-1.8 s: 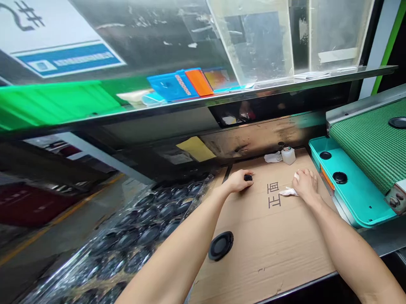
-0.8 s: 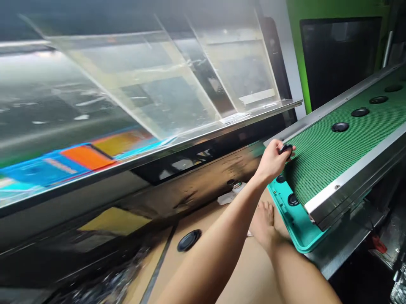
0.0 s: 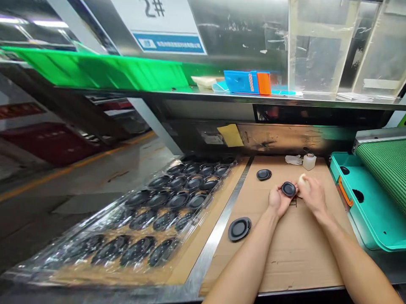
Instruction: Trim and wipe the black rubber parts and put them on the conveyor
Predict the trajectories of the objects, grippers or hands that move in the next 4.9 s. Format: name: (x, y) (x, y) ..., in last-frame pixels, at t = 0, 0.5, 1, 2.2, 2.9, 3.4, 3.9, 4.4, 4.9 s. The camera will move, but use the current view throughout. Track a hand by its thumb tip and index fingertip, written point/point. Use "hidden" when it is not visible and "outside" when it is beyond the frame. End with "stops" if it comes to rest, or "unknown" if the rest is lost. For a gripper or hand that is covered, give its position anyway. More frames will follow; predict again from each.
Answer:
cream sponge pad: (302, 179) (286, 191) (286, 191) (289, 196) (296, 189) (294, 183) (292, 185) (290, 198) (296, 189)
right hand: (301, 184)/(302, 180) (286, 189)/(284, 183) (286, 191)/(285, 184) (288, 190)/(288, 190) (293, 188)/(294, 186) (291, 187)/(296, 182) (289, 188)/(294, 181) (290, 191)/(290, 192) (294, 188)/(295, 185)

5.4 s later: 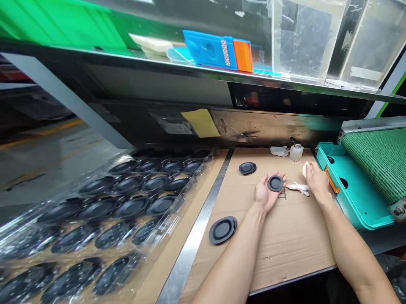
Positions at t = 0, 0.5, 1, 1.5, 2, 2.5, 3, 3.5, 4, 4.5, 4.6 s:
black round rubber part: (275, 183) (270, 177) (274, 182) (282, 184) (279, 184) (275, 181) (279, 184) (284, 187) stops
cream sponge pad: (306, 170) (313, 176) stops
white wiping cloth: (298, 187) (288, 184) (280, 181) (284, 179) (286, 141) (280, 160) (263, 183) (279, 185) stops
left hand: (268, 175)/(277, 172) (262, 169)/(272, 170) (265, 174)/(280, 178) (276, 172)/(285, 179) (270, 170)/(281, 176) (264, 170)/(280, 174) (274, 173)/(284, 179) (280, 176)/(287, 193) (281, 178)/(287, 195) stops
right hand: (307, 167)/(307, 165) (291, 182)/(291, 183) (289, 177)/(286, 178) (290, 176)/(287, 177) (299, 141)/(297, 143) (298, 149)/(298, 149) (285, 177)/(283, 180) (286, 183)/(285, 186) stops

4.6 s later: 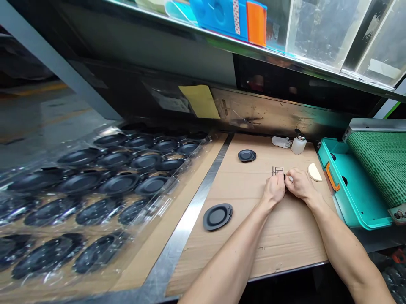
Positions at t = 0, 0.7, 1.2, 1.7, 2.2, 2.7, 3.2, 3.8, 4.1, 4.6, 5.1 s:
black round rubber part: (285, 180) (286, 180) (274, 174) (281, 178) (286, 183) (287, 184) (277, 173) (279, 171) (278, 172) (283, 176) (276, 166)
white wiping cloth: (290, 178) (291, 178) (294, 174) (291, 176) (291, 178) (296, 175) (302, 171) (285, 180) (284, 179) (294, 175) (311, 193)
left hand: (285, 171)/(287, 188) (282, 170)/(288, 186) (270, 168)/(282, 169) (278, 168)/(286, 174) (283, 170)/(288, 186) (285, 171)/(289, 188) (272, 165)/(282, 166) (275, 168)/(285, 162) (275, 168)/(284, 162) (279, 168)/(286, 167) (277, 162)/(272, 158)
right hand: (288, 177)/(287, 179) (288, 176)/(287, 178) (289, 170)/(288, 173) (286, 174)/(284, 174) (287, 175)/(287, 178) (288, 176)/(288, 179) (295, 166)/(292, 167) (281, 178)/(278, 179) (282, 175)/(279, 177) (292, 171)/(288, 171) (308, 167)/(310, 165)

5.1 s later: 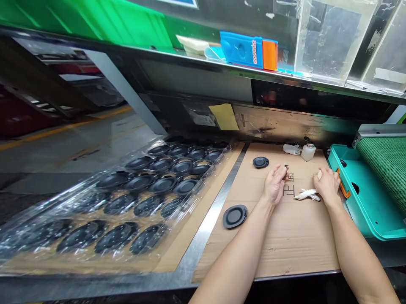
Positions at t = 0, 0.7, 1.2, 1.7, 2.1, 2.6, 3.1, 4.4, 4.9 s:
black round rubber part: (285, 171) (288, 175) (284, 173) (282, 174) (230, 204) (237, 215) (240, 216) hidden (235, 214)
black round rubber part: hidden hidden hidden hidden hidden hidden hidden outside (337, 164)
cream sponge pad: (320, 175) (317, 176) (285, 175) (295, 171) (315, 173) (314, 173) (313, 174) hidden (314, 177)
left hand: (285, 167)/(282, 164) (297, 179)/(282, 160) (281, 170)/(288, 166) (276, 166)/(279, 165) (244, 193)/(240, 191) (248, 204)/(246, 206) (249, 228)/(251, 208) outside (345, 165)/(338, 159)
right hand: (316, 173)/(318, 170) (314, 175)/(316, 171) (285, 180)/(285, 173) (293, 177)/(293, 171) (315, 173)/(315, 171) stops

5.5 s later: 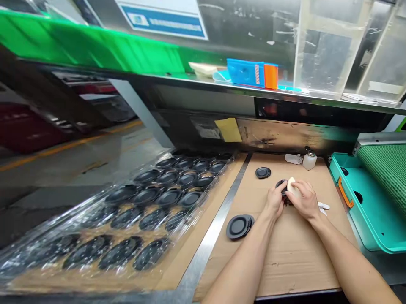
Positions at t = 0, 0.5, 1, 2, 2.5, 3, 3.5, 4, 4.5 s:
black round rubber part: (282, 188) (287, 186) (288, 187) (286, 190) (287, 187) (287, 188) (291, 188) (291, 190) (288, 191)
cream sponge pad: (291, 185) (289, 186) (293, 181) (287, 187) (300, 184) (291, 197) (292, 199) (295, 184) (288, 190)
left hand: (289, 181)/(288, 183) (286, 181)/(295, 178) (286, 180)/(293, 178) (285, 181)/(293, 181) (281, 180)/(289, 179) (283, 180)/(291, 179) stops
right hand: (289, 192)/(290, 184) (288, 191)/(289, 180) (289, 190)/(290, 183) (288, 193)/(287, 184) (300, 188)/(299, 179) (292, 192)/(289, 188) (291, 194)/(288, 193) (296, 183)/(294, 179) (292, 187)/(292, 182)

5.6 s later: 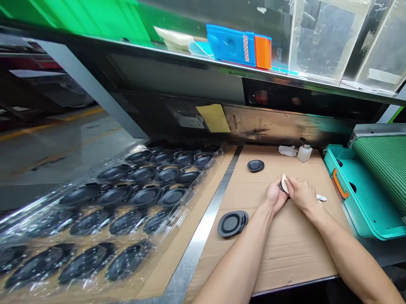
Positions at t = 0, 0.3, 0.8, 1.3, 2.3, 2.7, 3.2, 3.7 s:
cream sponge pad: (285, 182) (286, 181) (305, 172) (312, 172) stops
white wiping cloth: (321, 198) (321, 198) (321, 198) (299, 187) (296, 182) (296, 181) (304, 182) (299, 181)
left hand: (281, 176)/(290, 175) (282, 176)/(290, 176) (281, 175)/(291, 176) (277, 174)/(286, 173) (284, 175)/(292, 176) (286, 175)/(293, 176) (275, 169)/(290, 175) (281, 172)/(295, 183)
right hand: (289, 178)/(288, 172) (290, 177)/(289, 172) (308, 169)/(307, 167) (299, 188)/(303, 192) (299, 178)/(299, 179) (298, 178)/(296, 178) (302, 173)/(303, 170) (294, 179)/(291, 182)

